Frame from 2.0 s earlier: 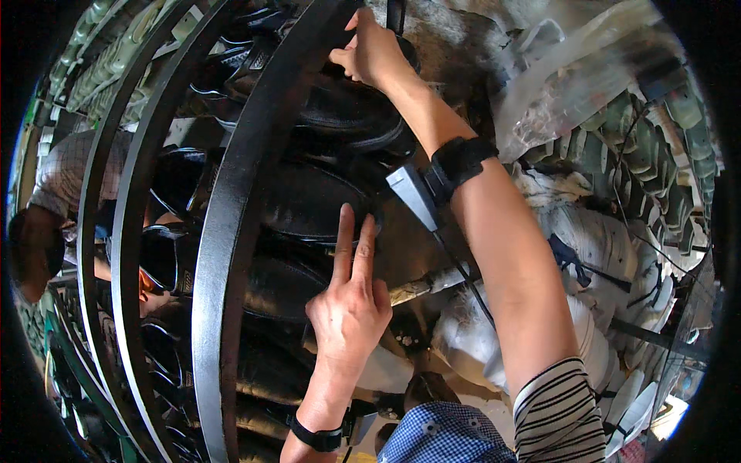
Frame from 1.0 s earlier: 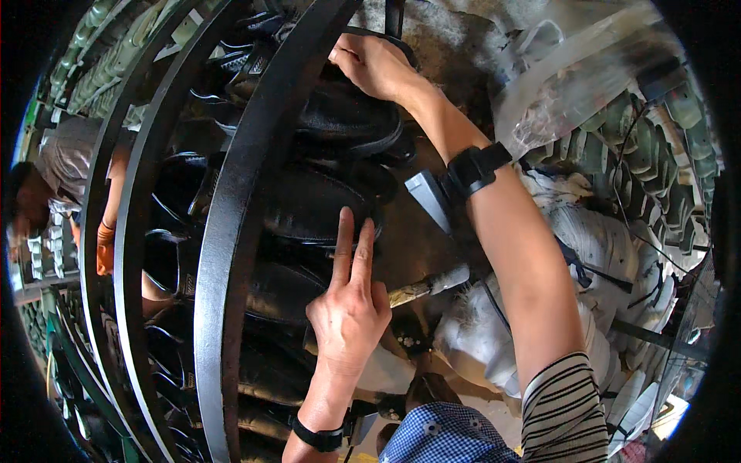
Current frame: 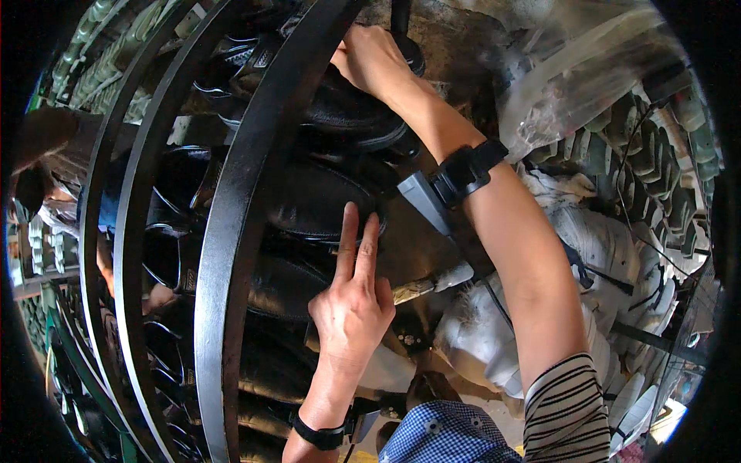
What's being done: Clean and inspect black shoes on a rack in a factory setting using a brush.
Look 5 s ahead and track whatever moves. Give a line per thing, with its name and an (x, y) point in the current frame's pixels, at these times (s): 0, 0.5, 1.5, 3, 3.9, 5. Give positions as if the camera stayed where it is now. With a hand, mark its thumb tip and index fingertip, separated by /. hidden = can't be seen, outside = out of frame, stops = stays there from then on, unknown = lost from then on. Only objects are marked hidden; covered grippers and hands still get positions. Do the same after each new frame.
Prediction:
wooden-handled brush with gray wrapped head: (431, 285) (427, 284) (424, 286) (401, 222) (403, 222) (490, 192)
left hand: (368, 286)/(371, 217) (365, 284)/(370, 216) (350, 264)/(359, 205) (353, 195)/(354, 126) (356, 194)/(354, 127) (387, 209)/(362, 165)
right hand: (328, 47)/(335, 43) (328, 48)/(329, 46) (329, 86)/(320, 62) (314, 79)/(306, 72) (315, 104)/(318, 107) (442, 275)/(432, 259)

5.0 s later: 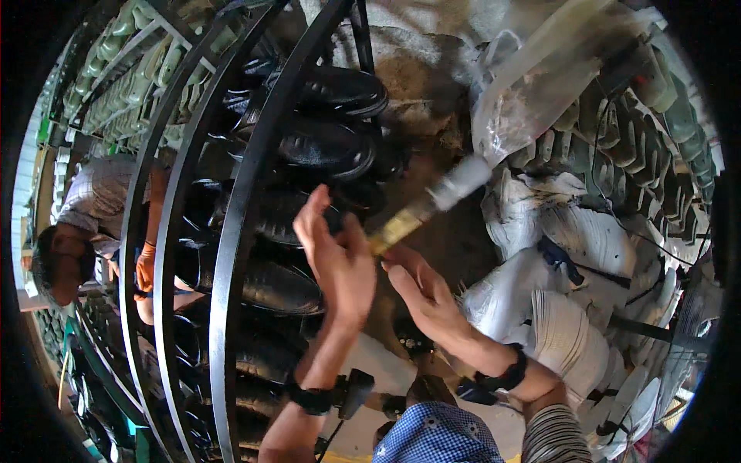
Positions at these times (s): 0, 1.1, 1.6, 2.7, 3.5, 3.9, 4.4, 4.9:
wooden-handled brush with gray wrapped head: (431, 204) (377, 126) (370, 121) outside hidden hidden hidden hidden
left hand: (346, 224)/(324, 193) (347, 278)/(353, 260) (402, 389)/(407, 380) outside unknown
right hand: (391, 273)/(388, 262) (386, 154)/(392, 155) (348, 149)/(370, 165) outside unknown

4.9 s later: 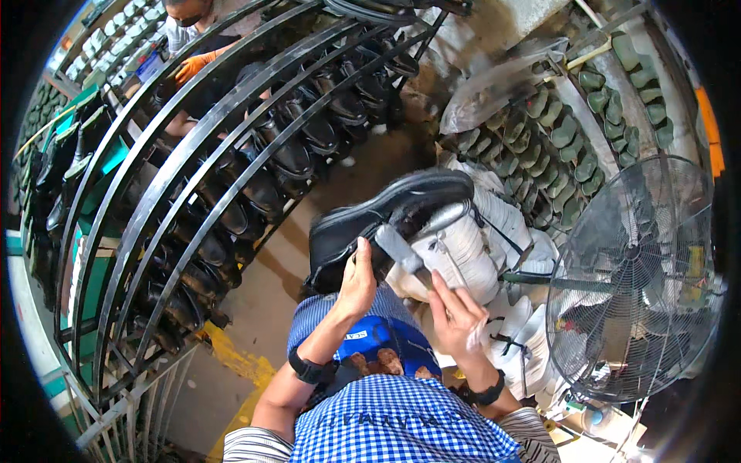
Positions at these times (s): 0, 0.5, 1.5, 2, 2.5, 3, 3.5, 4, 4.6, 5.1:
wooden-handled brush with gray wrapped head: (416, 267) (458, 234) (434, 225) (398, 255) (381, 255) (377, 253) (439, 263) (459, 316) (461, 312) (453, 320)
black leather ankle boot: (382, 226) (396, 229) (347, 246) (342, 257) (337, 267) (332, 257) (349, 263) (353, 251) (356, 268) (348, 266)
left hand: (359, 237)/(388, 242) (343, 237)/(371, 229) (378, 298)/(379, 268) (374, 307)/(378, 282) (370, 302)/(351, 277) (361, 294)/(362, 275) (353, 298)/(354, 279) (311, 258)/(297, 239) (251, 224)/(281, 236) (298, 256)/(288, 241)
right hand: (435, 293)/(438, 274) (467, 267)/(476, 245) (404, 255)/(411, 255) (391, 285)/(396, 282) (371, 286)/(378, 294) (366, 279)/(372, 282) (427, 286)/(437, 262) (415, 314)/(430, 283) (415, 327)/(421, 295) (408, 331)/(415, 302)

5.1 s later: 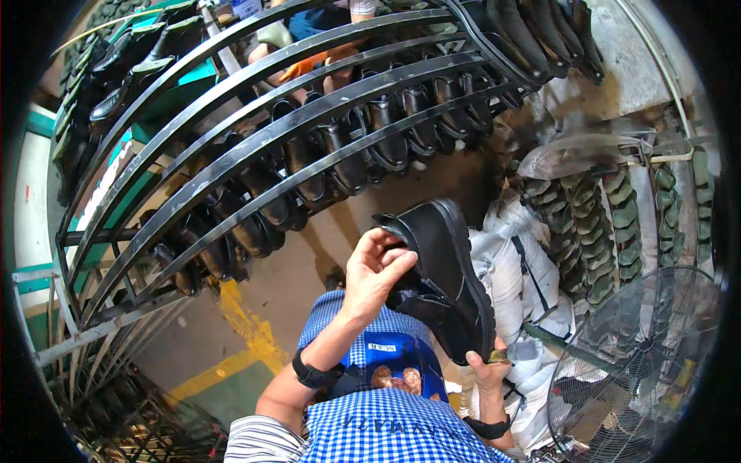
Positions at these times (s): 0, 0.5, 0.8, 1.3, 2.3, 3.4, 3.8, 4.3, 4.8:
wooden-handled brush with gray wrapped head: (509, 355) (496, 366) (489, 372) (486, 366) hidden (495, 350) (503, 316) (502, 331) (507, 332)
black leather ankle boot: (442, 278) (431, 274) (427, 272) (422, 267) (418, 279) (433, 273) (456, 285) (469, 306) (469, 308)
left hand: (408, 254)/(399, 234) (357, 217)/(375, 229) (377, 223)/(379, 224) (374, 223)/(378, 227) (392, 235)/(385, 217) (432, 262)/(429, 239) (450, 314)/(464, 303) (462, 328)/(468, 322) (464, 327)/(470, 320)
right hand: (469, 354)/(479, 329) (458, 356)/(475, 327) (453, 356)/(469, 327) (449, 350)/(471, 322) unknown

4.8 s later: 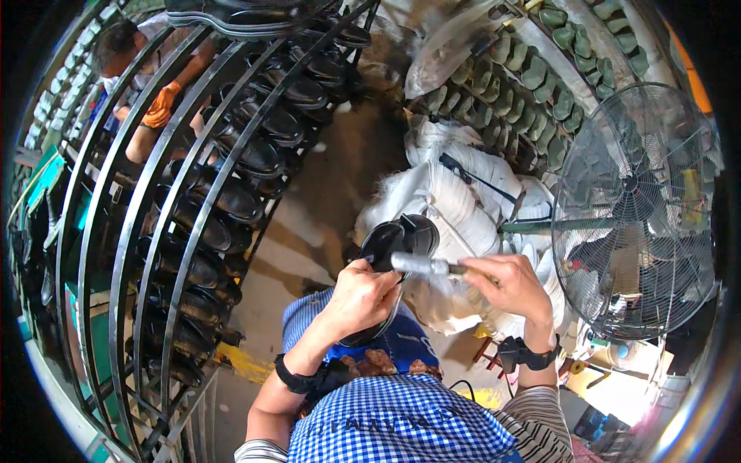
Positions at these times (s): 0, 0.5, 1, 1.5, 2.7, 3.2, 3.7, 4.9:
wooden-handled brush with gray wrapped head: (446, 267) (437, 259) (494, 249) (413, 313) (442, 115) (385, 56) hidden (443, 155)
black leather ankle boot: (391, 266) (385, 265) (349, 244) (349, 236) (394, 103) (352, 63) hidden hidden
black leather ankle boot: (350, 35) (350, 35) (350, 35) (350, 35) (350, 35) hidden hidden (409, 93)
left hand: (397, 287)/(400, 277) (393, 287)/(397, 274) (340, 259)/(337, 247) (330, 247)/(320, 223) (302, 260)/(308, 264) (300, 238)/(304, 237) (286, 233)/(290, 235) (368, 128)/(372, 136)
right hand: (471, 276)/(470, 259) (465, 264)/(463, 249) (461, 267)/(465, 266) (390, 314)/(413, 264) (421, 128)/(424, 121) (375, 62)/(374, 66) (366, 42)/(366, 51) (443, 139)/(441, 146)

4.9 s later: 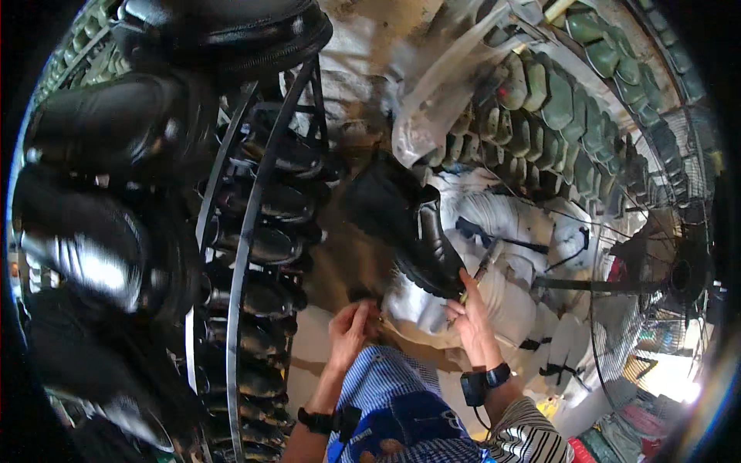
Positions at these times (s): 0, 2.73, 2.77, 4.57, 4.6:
wooden-handled brush with gray wrapped head: (464, 296) (361, 305) (362, 313) hidden hidden
black leather ankle boot: (405, 226) (315, 125) stops
left hand: (364, 306)/(372, 305) (347, 348)/(349, 340) (351, 351)/(352, 342) (311, 243)/(308, 235) (311, 244)/(308, 237)
right hand: (462, 273)/(460, 280) (356, 322)/(348, 321) (356, 328)/(348, 328) (260, 202)/(254, 196) (262, 203)/(255, 196)

